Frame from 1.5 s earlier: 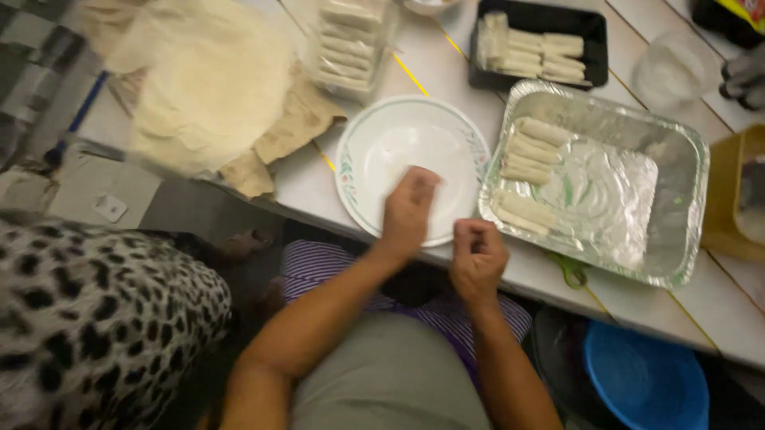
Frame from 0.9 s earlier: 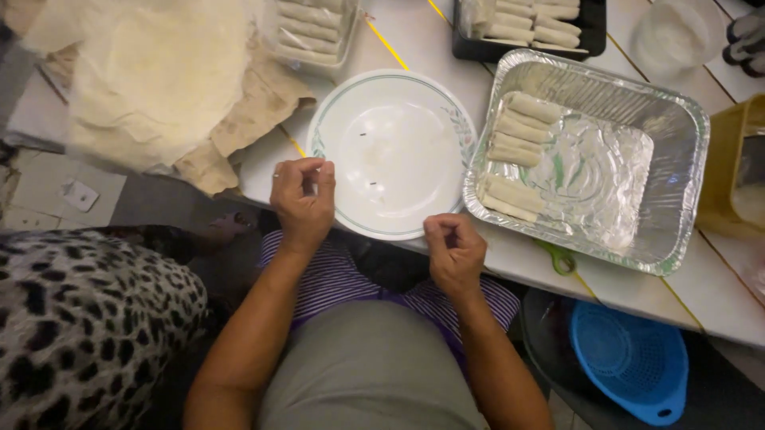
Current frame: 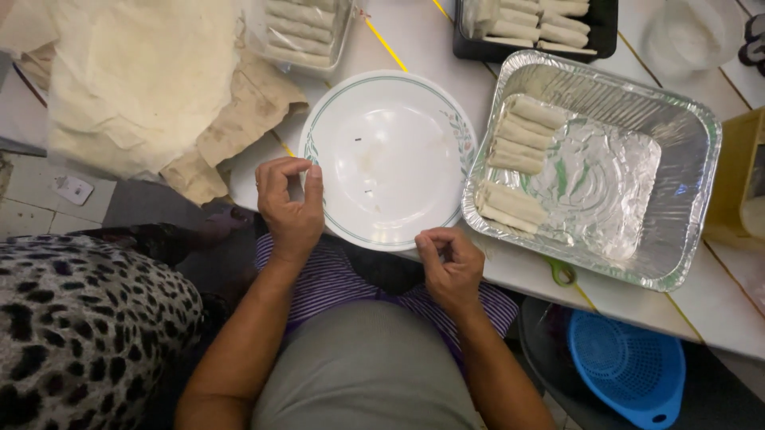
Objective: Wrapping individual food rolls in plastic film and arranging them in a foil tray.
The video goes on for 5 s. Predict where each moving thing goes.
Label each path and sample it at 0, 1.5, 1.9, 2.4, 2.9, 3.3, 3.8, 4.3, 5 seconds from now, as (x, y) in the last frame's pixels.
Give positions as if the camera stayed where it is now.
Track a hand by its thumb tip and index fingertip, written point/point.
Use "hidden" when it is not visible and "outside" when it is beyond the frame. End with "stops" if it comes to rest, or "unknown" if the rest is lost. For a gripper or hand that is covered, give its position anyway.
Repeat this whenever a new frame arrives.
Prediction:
pale wrapped spring roll: (518, 202) (518, 202) (509, 194) (516, 189) (592, 125) (586, 121) (592, 127) stops
right hand: (420, 233)/(423, 233) (516, 211)/(514, 190) (518, 204)/(516, 190) (529, 201)/(528, 186) (596, 138)/(599, 132) (592, 137)/(597, 124) (602, 125)/(608, 109) (531, 187)/(516, 169) (549, 160)/(535, 134)

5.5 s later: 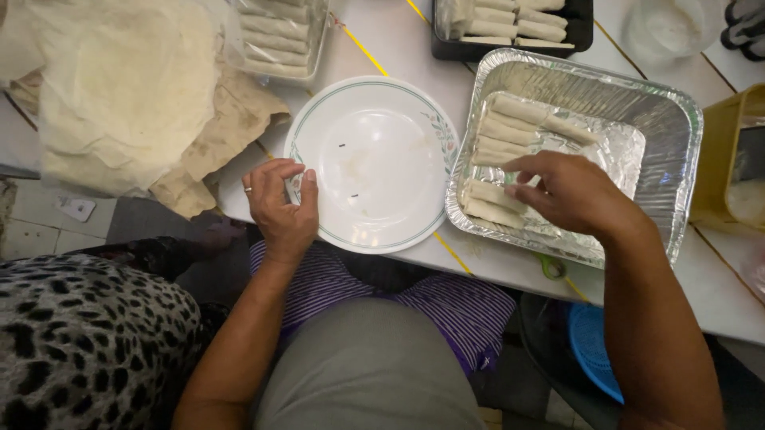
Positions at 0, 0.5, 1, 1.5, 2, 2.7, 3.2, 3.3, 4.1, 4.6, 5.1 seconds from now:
pale wrapped spring roll: (496, 196) (496, 196) (496, 196) (495, 193) (552, 163) (556, 137) (557, 138) (564, 138) stops
right hand: (510, 191)/(505, 175) (510, 186)/(506, 173) (501, 203)/(497, 189) (504, 197)/(501, 187) (570, 168)/(564, 160) (566, 145)/(569, 136) (569, 150)/(574, 134) (571, 154)/(578, 134) (571, 152)/(595, 116) (561, 168)/(574, 141) (509, 199)/(499, 182)

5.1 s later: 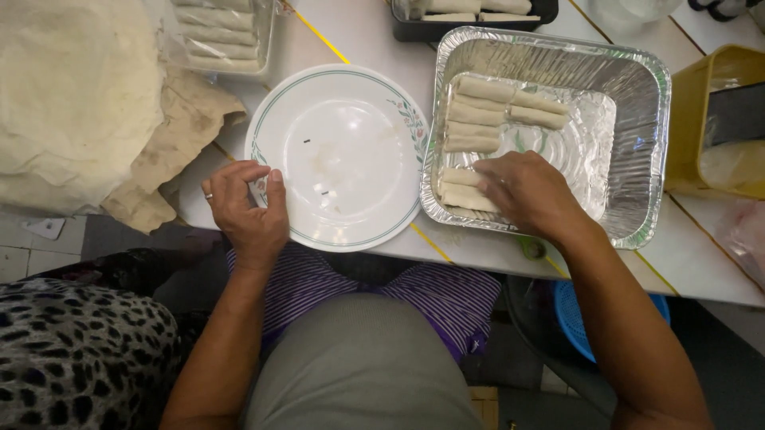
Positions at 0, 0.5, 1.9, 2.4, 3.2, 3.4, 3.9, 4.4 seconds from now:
pale wrapped spring roll: (463, 177) (464, 175) (527, 128) (535, 129) stops
right hand: (485, 183)/(473, 165) (476, 186)/(475, 169) (540, 136)/(545, 126) (542, 133)/(559, 116) (487, 195)/(478, 184) (482, 205)/(475, 191) (480, 192)/(475, 184) (479, 195)/(471, 184)

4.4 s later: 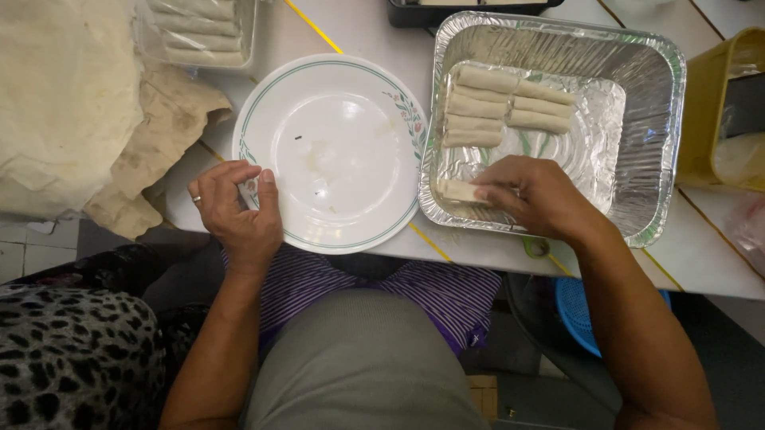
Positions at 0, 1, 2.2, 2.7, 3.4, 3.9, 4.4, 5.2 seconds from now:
pale wrapped spring roll: (464, 191) (536, 149) (534, 140) stops
pale wrapped spring roll: (471, 199) (471, 199) (471, 199) (471, 187) (528, 153) stops
right hand: (480, 193)/(471, 181) (548, 163)/(546, 139) (484, 206)/(483, 184) (491, 200)/(493, 181) (551, 161)/(555, 148) (550, 185)/(577, 154) (557, 180)/(583, 148) (567, 184)/(595, 139)

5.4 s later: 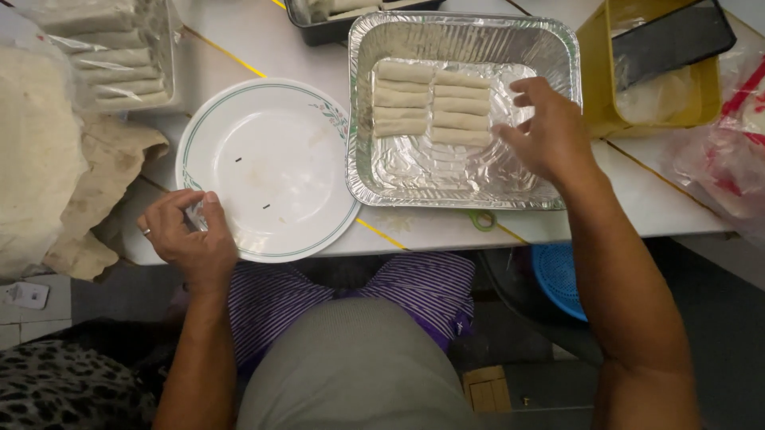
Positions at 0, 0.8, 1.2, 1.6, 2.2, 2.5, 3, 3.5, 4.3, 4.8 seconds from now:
pale wrapped spring roll: hidden hidden outside outside outside outside outside outside outside (462, 35)
right hand: (495, 131)/(513, 90) (495, 85)/(505, 59) (479, 25)/(485, 2) outside outside outside outside outside outside (463, 48)/(467, 34)

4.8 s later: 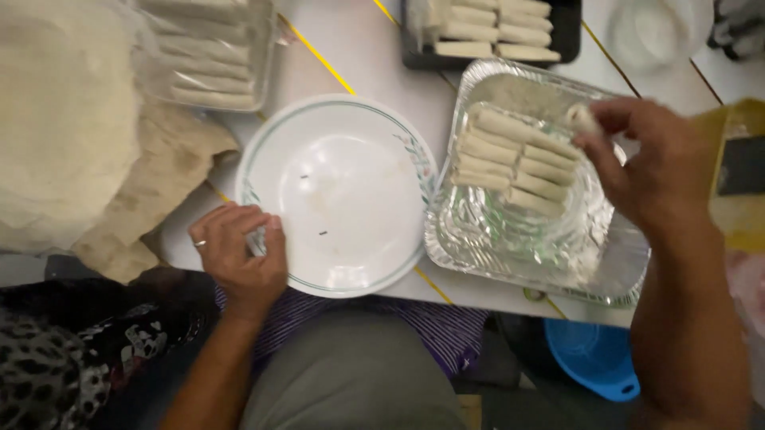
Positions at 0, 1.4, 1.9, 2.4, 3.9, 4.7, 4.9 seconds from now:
pale wrapped spring roll: (583, 121) (530, 224) (531, 222) (527, 222) (484, 197) stops
right hand: (580, 134)/(590, 122) (546, 245)/(575, 215) (539, 240)/(559, 220) (537, 236)/(548, 224) (486, 221)/(518, 187) (508, 247)/(519, 226) (506, 247)/(510, 221)

